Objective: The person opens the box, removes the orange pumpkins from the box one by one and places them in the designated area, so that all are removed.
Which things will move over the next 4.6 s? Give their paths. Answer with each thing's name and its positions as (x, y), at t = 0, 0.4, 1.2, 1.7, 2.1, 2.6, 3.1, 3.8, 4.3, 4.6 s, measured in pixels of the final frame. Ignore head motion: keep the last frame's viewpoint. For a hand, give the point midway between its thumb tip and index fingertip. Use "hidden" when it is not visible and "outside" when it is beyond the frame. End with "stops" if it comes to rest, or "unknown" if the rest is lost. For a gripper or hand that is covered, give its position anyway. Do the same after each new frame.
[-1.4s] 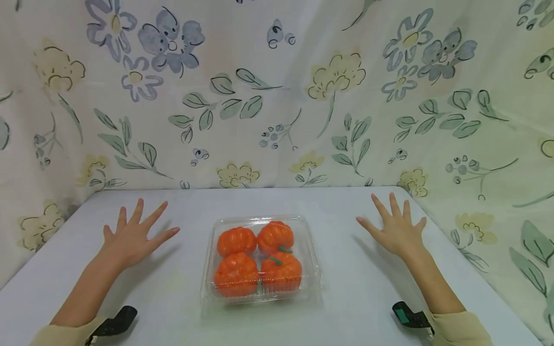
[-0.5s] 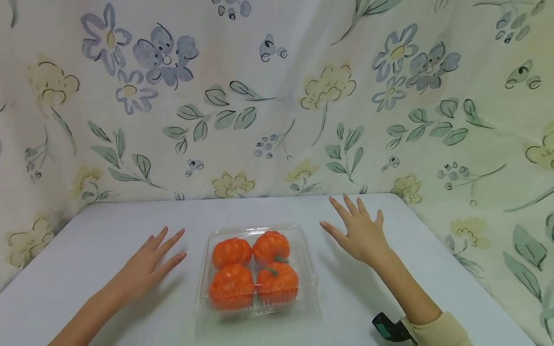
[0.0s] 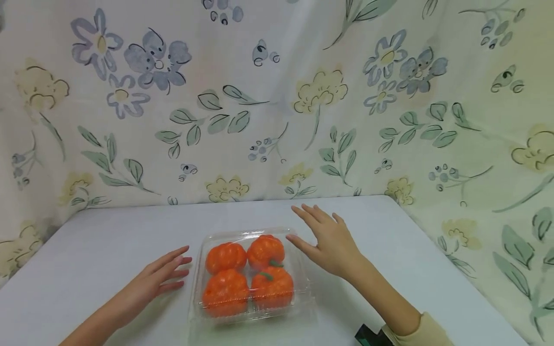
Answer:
left hand: (183, 254) (189, 267) (190, 298) (189, 305) (190, 309) stops
right hand: (291, 225) (259, 244) (215, 293) (210, 302) stops

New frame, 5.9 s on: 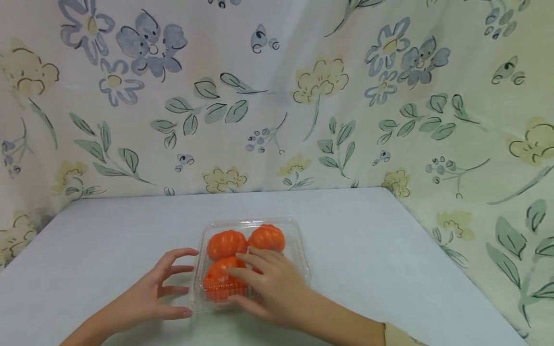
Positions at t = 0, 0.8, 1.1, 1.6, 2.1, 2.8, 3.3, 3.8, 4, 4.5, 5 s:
left hand: (192, 277) (218, 286) (232, 289) (265, 285) (292, 285) (304, 280) stops
right hand: (226, 288) (274, 277) (291, 258) (305, 243) (309, 243) (308, 252) (310, 265) (310, 269) stops

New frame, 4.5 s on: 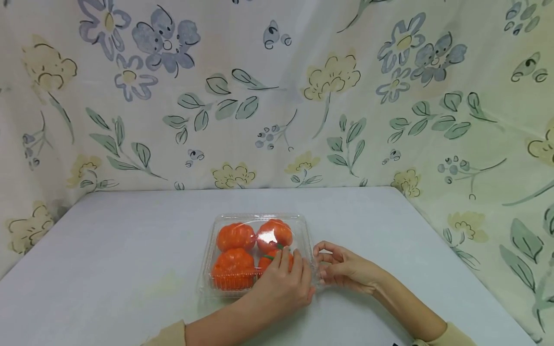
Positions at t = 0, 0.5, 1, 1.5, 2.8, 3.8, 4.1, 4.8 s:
clear plastic clamshell box: (258, 256) (258, 256) (257, 256) (257, 256) (256, 253) (256, 249) (256, 247) (256, 244)
left hand: (309, 275) (309, 276) (308, 274) (304, 272) (302, 270) (275, 259) (259, 253) (232, 228)
right hand: (317, 266) (317, 267) (317, 266) (316, 270) (315, 269) (310, 244) (308, 241) (307, 227)

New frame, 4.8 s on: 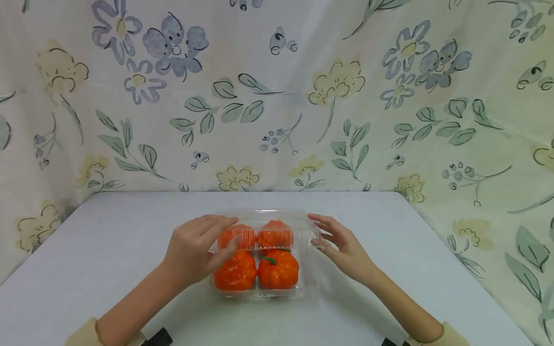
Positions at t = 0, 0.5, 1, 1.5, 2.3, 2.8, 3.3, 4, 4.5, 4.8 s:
left hand: (237, 230) (217, 196) (206, 184) (210, 190) (211, 196) (210, 199) (211, 202) (211, 205) (213, 204) (215, 209)
right hand: (311, 230) (310, 212) (307, 203) (307, 205) (307, 209) (305, 212) stops

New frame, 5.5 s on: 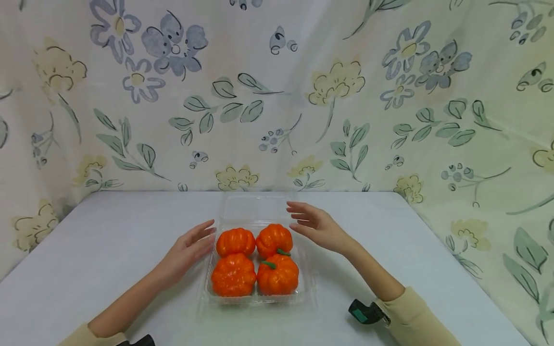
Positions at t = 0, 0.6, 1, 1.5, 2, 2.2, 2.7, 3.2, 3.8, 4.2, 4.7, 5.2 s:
small orange pumpkin: (274, 240) (274, 240) (274, 240) (274, 240) (274, 241) (274, 240) (276, 238) (282, 233) (290, 233) (295, 231) (305, 224) (312, 222)
left hand: (212, 231) (213, 238) (210, 243) stops
right hand: (288, 217) (281, 222) (280, 226) (277, 233) (274, 237) (274, 237) (277, 232) (284, 226) (289, 223) (294, 222) (305, 217) (313, 215)

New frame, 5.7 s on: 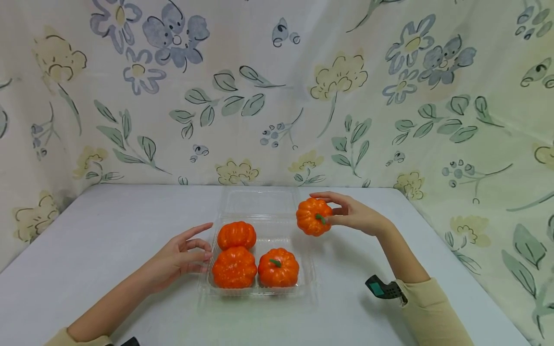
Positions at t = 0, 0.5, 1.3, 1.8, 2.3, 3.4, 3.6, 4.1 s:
small orange pumpkin: (314, 216) (315, 217) (316, 214) (321, 209) (325, 208) (323, 211) stops

